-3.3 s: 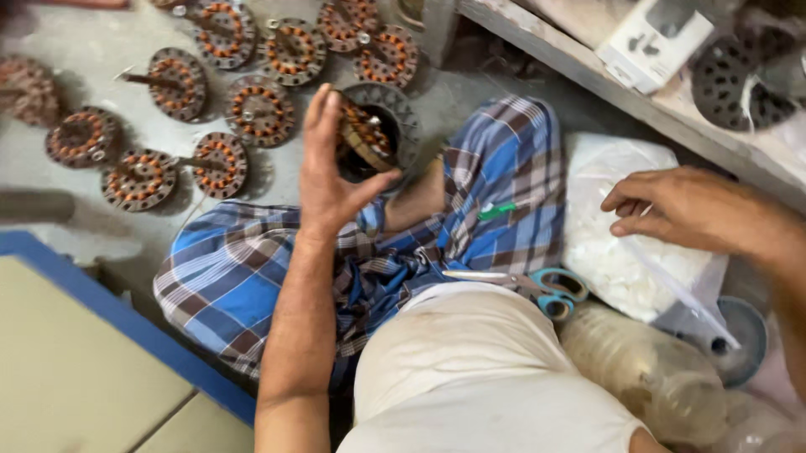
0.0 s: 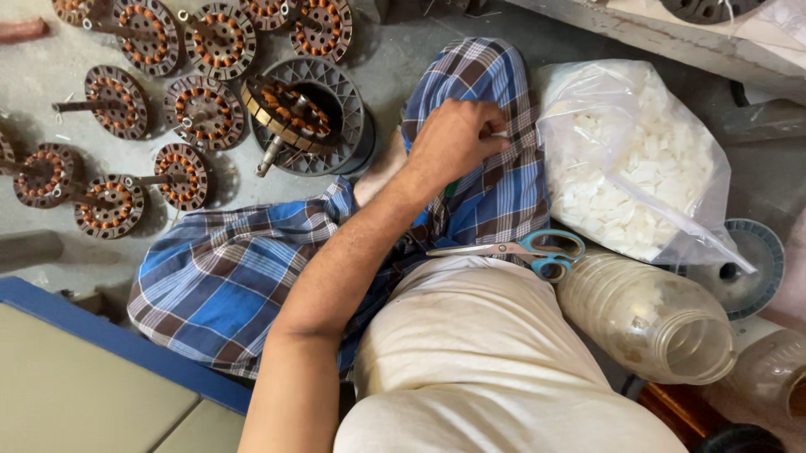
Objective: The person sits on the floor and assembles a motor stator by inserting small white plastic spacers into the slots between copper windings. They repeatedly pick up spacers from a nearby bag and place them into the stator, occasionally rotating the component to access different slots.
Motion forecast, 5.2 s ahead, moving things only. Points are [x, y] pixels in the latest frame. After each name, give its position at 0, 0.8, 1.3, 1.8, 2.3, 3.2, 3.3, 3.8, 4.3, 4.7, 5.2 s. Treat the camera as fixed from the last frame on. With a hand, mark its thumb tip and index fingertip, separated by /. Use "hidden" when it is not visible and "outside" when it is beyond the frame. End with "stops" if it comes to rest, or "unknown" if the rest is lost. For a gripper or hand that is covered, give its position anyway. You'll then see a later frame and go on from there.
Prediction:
copper-wound motor stator with shaft: [290, 117] [290, 117] [290, 117] [290, 117] [290, 117] [290, 117] [289, 125] [299, 120] [303, 124] [309, 129] [303, 122]
bunch of small white spacers: hidden [505, 128] [486, 111] [468, 120] stops
small white plastic spacer: [500, 133] hidden hidden [390, 174] [389, 181] [313, 154] [297, 125] [285, 122] [282, 113] [282, 118] [284, 107]
left hand: [506, 146]/[499, 130] [402, 181]/[403, 174] [401, 180]/[400, 174] [387, 181]/[383, 177] [374, 204]/[364, 190] [290, 176]/[279, 165] [264, 162]/[235, 130] [286, 158]/[236, 100] [272, 151]/[236, 103] stops
right hand: [749, 290]/[754, 284] [525, 133]/[519, 119] [495, 116]/[484, 96] [483, 106]/[475, 95] [407, 185]/[399, 176] [332, 153]/[314, 149] [318, 138]/[303, 132] [293, 130]/[292, 121] [294, 125]/[291, 115] [280, 119]/[291, 109] [295, 117]/[290, 108]

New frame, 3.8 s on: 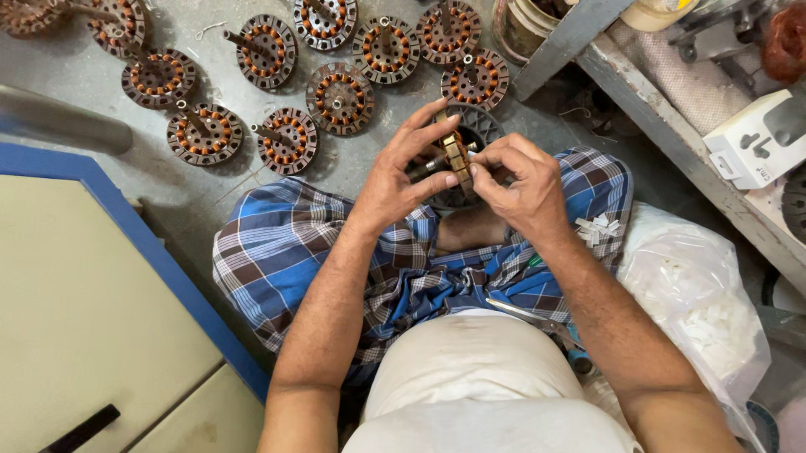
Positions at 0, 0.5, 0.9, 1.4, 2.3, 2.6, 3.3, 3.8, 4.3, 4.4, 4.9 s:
left hand: [458, 186]/[454, 122] [449, 175]/[452, 125] [448, 169]/[451, 126] [449, 173]/[452, 126] [457, 176]/[456, 125] [455, 174]/[455, 127] [453, 174]/[453, 127] [454, 178]/[441, 156] [448, 179]/[439, 163] stops
right hand: [476, 168]/[478, 160] [483, 166]/[483, 156] [469, 153]/[475, 148] [484, 159]/[482, 149] [483, 171]/[487, 164] [480, 176]/[482, 165] [477, 168]/[473, 154] stops

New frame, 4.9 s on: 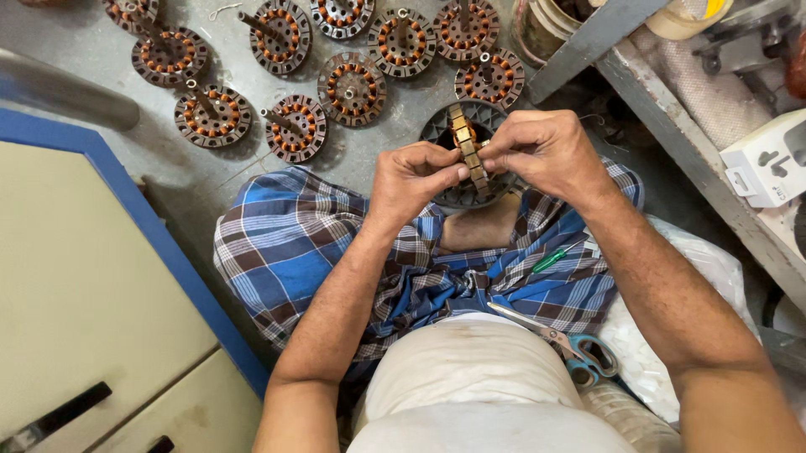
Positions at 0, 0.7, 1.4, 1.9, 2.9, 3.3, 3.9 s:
copper-wound motor stator with shaft: [469, 151] [466, 154] [481, 149] [493, 153] stops
small white plastic spacer: hidden hidden hidden [627, 237] [565, 268] [569, 271] [582, 283]
left hand: [461, 171]/[458, 161] [457, 167]/[453, 154] [486, 193]/[455, 93] [505, 203]/[486, 100] [556, 265]/[555, 258] [557, 272]/[555, 263] [576, 289]/[573, 278]
right hand: [492, 160]/[485, 151] [481, 159]/[483, 145] [629, 254]/[631, 234] [631, 246]/[638, 234] [580, 276]/[581, 263] [580, 280]/[583, 259] [590, 283]/[593, 273]

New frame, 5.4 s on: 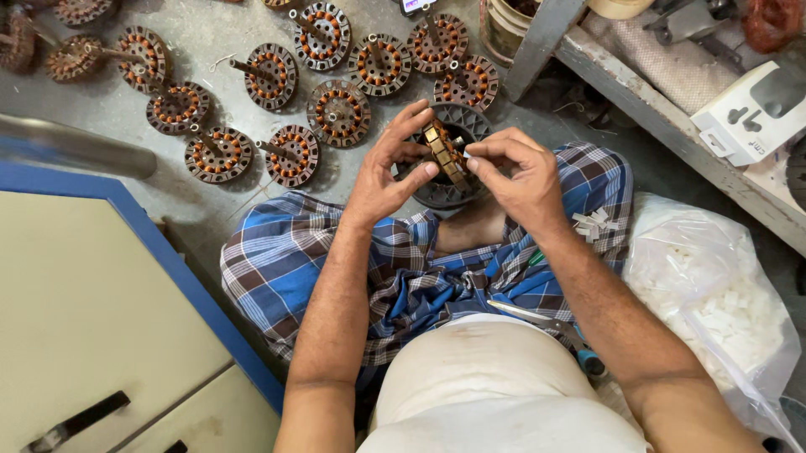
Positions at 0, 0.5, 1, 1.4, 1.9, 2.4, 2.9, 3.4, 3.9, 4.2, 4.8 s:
copper-wound motor stator with shaft: [446, 155] [445, 152] [443, 155] [442, 157] [440, 155] [441, 159] [432, 151] [426, 153] [420, 154] [417, 156] [427, 158]
small white plastic spacer: [467, 154] [460, 155] [455, 157] hidden hidden hidden [445, 158] [446, 160] [444, 164] hidden hidden
left hand: [439, 170]/[428, 114] [439, 165]/[429, 116] [439, 166]/[429, 117] [438, 168]/[429, 119] [436, 167]/[426, 119] [438, 169]/[426, 119] [437, 178]/[418, 123] [433, 174]/[416, 153] [429, 176]/[425, 165] [427, 174]/[425, 165] [437, 190]/[408, 114]
right hand: [471, 162]/[469, 149] [466, 162]/[467, 153] [464, 168]/[464, 158] [459, 168]/[459, 155] [456, 163]/[459, 155] [457, 161]/[454, 151] [456, 165]/[453, 154] [457, 157]/[451, 151] [450, 162]/[444, 154] [447, 161]/[442, 153] [590, 203]/[591, 188]

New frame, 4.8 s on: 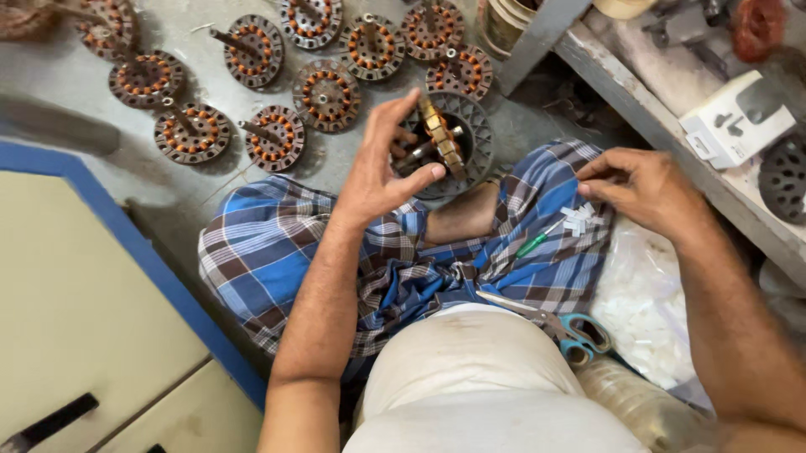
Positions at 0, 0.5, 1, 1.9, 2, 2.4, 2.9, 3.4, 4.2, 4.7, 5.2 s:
copper-wound motor stator with shaft: [442, 137] [480, 136] [467, 131] [465, 132] [465, 132] [465, 132] [485, 129] [477, 123] [466, 131] [470, 128] [472, 125]
small white plastic spacer: hidden [595, 202] [607, 195] [499, 208] [500, 205] [503, 225] [490, 144] [463, 133] [462, 128] [461, 124] [466, 131]
left hand: [440, 172]/[412, 92] [477, 180]/[432, 80] [459, 166]/[418, 89] [490, 210]/[491, 205] [491, 210]/[490, 203] [498, 232]/[494, 223] [448, 159]/[433, 116] [453, 155]/[440, 95] [436, 144]/[432, 100] [439, 140]/[433, 99] [445, 150]/[436, 95]
right hand: [582, 189]/[582, 175] [604, 215]/[598, 195] [611, 201]/[614, 188] [521, 213]/[510, 197] [516, 213]/[508, 195] [514, 230]/[512, 218] [495, 153]/[490, 140] [466, 139]/[466, 134] [453, 127]/[461, 133] [467, 126]/[463, 123] [472, 143]/[470, 126]

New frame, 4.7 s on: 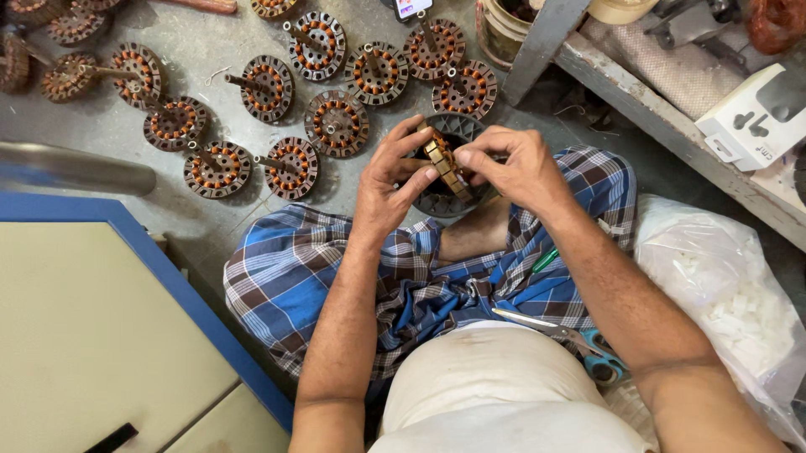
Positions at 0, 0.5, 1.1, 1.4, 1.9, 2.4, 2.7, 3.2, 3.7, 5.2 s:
copper-wound motor stator with shaft: [447, 167] [447, 164] [447, 166] [447, 166] [448, 167] [444, 171] [446, 172] [441, 170] [432, 161] [433, 166]
small white plastic spacer: [457, 154] [460, 162] [458, 163] [459, 163] [456, 167] [454, 168] [453, 169] [450, 171] [446, 163] hidden
left hand: [436, 171]/[427, 132] [442, 180]/[429, 128] [444, 182]/[429, 130] [444, 182]/[429, 129] [442, 182]/[429, 133] [436, 176]/[426, 135] [436, 177]/[427, 137] [440, 187]/[424, 133] [432, 183]/[415, 156] [397, 169]/[392, 140]
right hand: [463, 156]/[460, 152] [467, 172]/[464, 157] [463, 171]/[465, 159] [467, 171]/[467, 162] [463, 176]/[461, 167] [463, 176]/[458, 164] [460, 171]/[456, 160] [458, 172]/[452, 161] [457, 164]/[450, 154] [582, 219]/[581, 201]

